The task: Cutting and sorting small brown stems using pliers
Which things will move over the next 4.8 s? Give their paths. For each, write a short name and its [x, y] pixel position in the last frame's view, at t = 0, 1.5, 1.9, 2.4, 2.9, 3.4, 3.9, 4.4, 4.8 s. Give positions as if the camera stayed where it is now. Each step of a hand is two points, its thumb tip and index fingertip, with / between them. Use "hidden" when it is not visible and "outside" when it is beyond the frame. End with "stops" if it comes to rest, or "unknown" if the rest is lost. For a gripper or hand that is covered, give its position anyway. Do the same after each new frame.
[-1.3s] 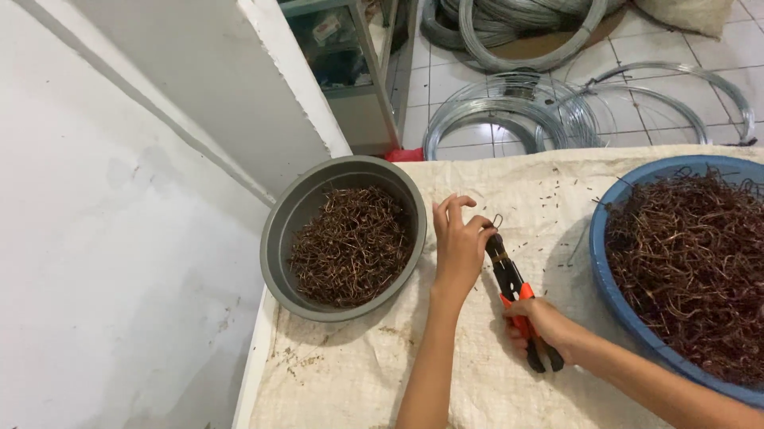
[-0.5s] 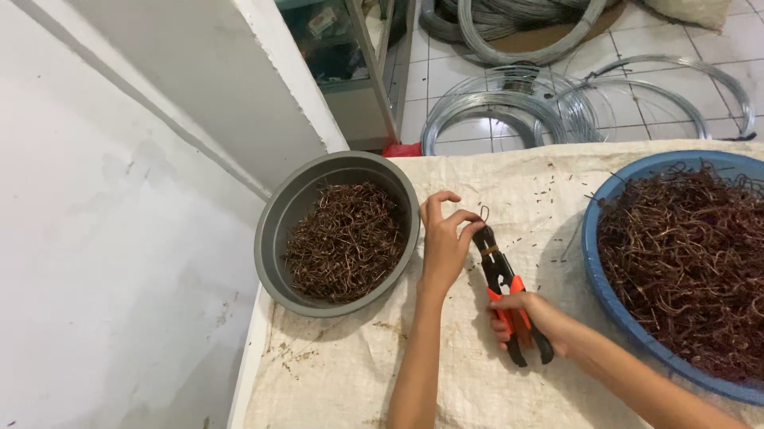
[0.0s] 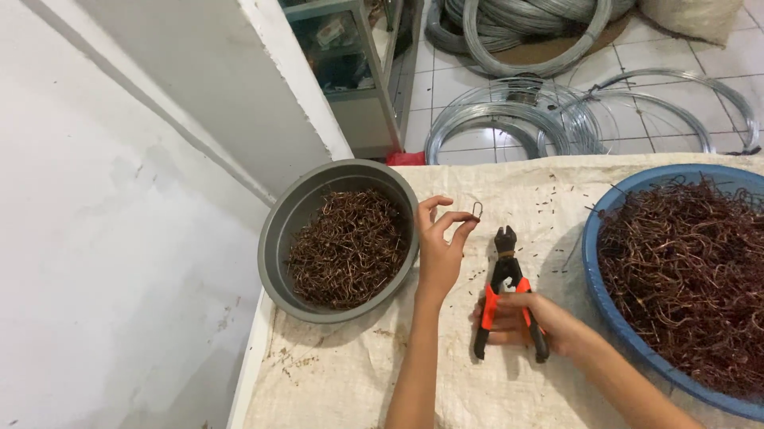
small hooked brown stem: [477, 210] [506, 231] hidden hidden hidden hidden hidden hidden hidden
left hand: [473, 221]/[474, 222] [497, 244]/[503, 234] [393, 243]/[384, 240] [368, 247]/[360, 245] [368, 246]/[360, 244] [364, 253]/[356, 250] [368, 252]/[361, 248] [359, 247]/[354, 244] [359, 252]/[350, 248]
right hand: [493, 298]/[482, 300] [563, 251]/[561, 243] [435, 261]/[436, 254] [376, 251]/[373, 233] [377, 238]/[373, 219] [375, 235]/[375, 224] [378, 228]/[376, 220] [375, 235]/[373, 227] [420, 192]/[370, 204]

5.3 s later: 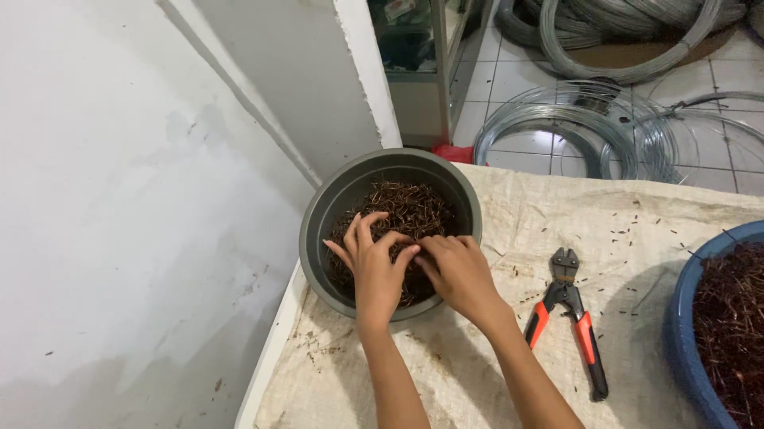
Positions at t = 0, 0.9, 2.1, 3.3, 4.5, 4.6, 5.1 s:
left hand: [417, 245]/[408, 244] [420, 262]/[409, 260] [421, 259]/[416, 257] [428, 240]/[420, 243] [434, 237]/[426, 243] stops
right hand: [420, 262]/[418, 249] [428, 257]/[425, 248] [426, 263]/[420, 247] [432, 241]/[432, 230] [433, 245]/[427, 245] [435, 244]/[428, 244] [437, 239]/[430, 243]

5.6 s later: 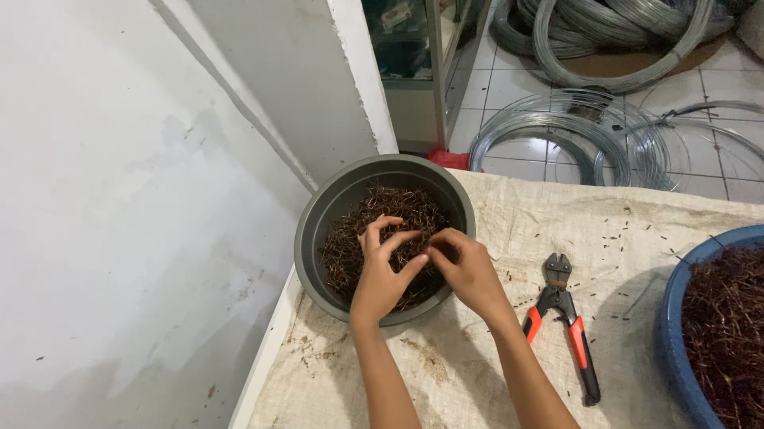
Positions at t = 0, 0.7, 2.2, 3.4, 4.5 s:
left hand: [428, 254]/[420, 239] [420, 250]/[414, 248] [407, 247]/[403, 249] [418, 260]/[415, 255] [415, 265]/[408, 263]
right hand: [428, 249]/[424, 246] [425, 257]/[425, 251] [424, 246]/[430, 249] [421, 251]/[425, 254] [435, 283]/[444, 282]

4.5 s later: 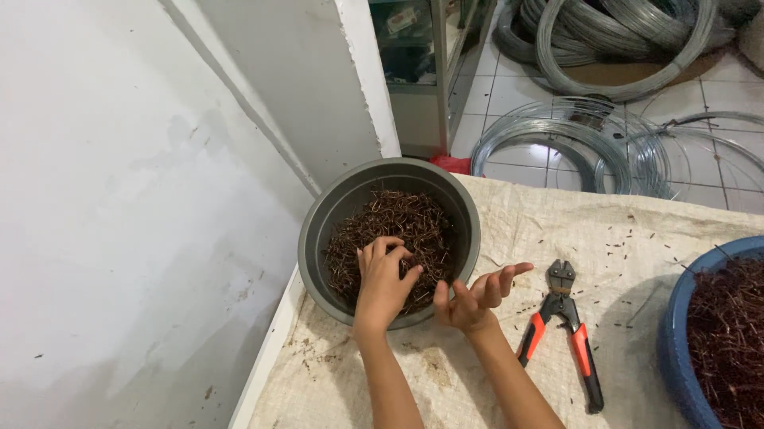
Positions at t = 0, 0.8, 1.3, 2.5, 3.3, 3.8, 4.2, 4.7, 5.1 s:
left hand: [421, 266]/[413, 264] [420, 271]/[412, 266] [413, 270]/[408, 266] [390, 271]/[383, 273] [388, 239]/[383, 248] [393, 236]/[391, 244] [407, 243]/[402, 250] [378, 249]/[370, 255] [378, 249]/[368, 256]
right hand: [440, 285]/[450, 283] [439, 303]/[461, 271] [421, 257]/[413, 245] [409, 275]/[415, 265] [421, 262]/[423, 253] [411, 254]/[408, 251] [417, 253]/[413, 255] [418, 275]/[420, 262] [428, 273]/[424, 253]

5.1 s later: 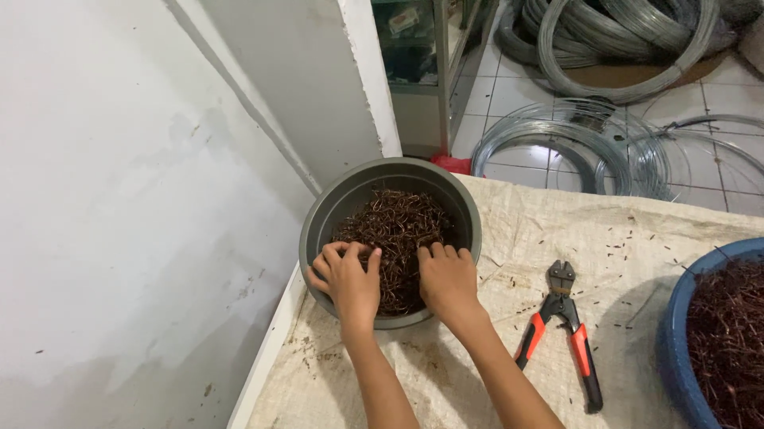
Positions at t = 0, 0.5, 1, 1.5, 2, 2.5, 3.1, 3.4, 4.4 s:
left hand: [378, 251]/[368, 259] [395, 248]/[386, 247] [413, 263]/[407, 255] [416, 260]/[413, 251] [411, 243]/[405, 239] [417, 240]/[408, 239] [414, 240]/[404, 244] [417, 244]/[406, 245] [421, 245]/[413, 245]
right hand: [428, 275]/[425, 256] [423, 272]/[421, 252] [416, 258]/[417, 248] [417, 258]/[418, 246] [433, 246]/[433, 232] [437, 244]/[434, 225] [433, 254]/[435, 226] [436, 246]/[434, 225] [435, 258]/[440, 218]

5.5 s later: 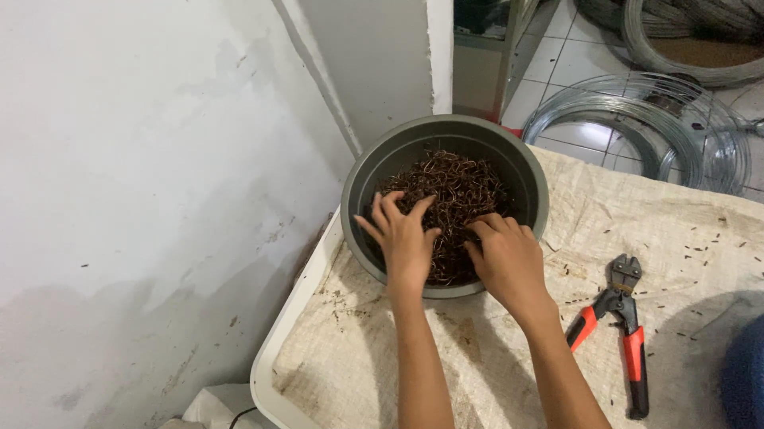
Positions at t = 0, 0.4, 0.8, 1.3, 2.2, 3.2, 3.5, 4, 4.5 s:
thin curved brown stem: hidden hidden hidden hidden hidden [661, 281] [654, 267] [632, 265] [610, 268]
left hand: [439, 228]/[431, 200] [439, 219]/[426, 208] [440, 212]/[430, 211] [416, 222]/[408, 217] [414, 216]/[407, 216] [670, 285]/[657, 274] [643, 276]/[644, 272] [625, 268]/[612, 268] [599, 275]/[587, 274]
right hand: [466, 244]/[469, 231] [451, 219]/[446, 203] [458, 222]/[462, 208] [457, 226]/[446, 206] [449, 232]/[444, 221] [656, 295]/[651, 275] [653, 277]/[644, 264] [649, 275]/[633, 255] [595, 324]/[636, 318]

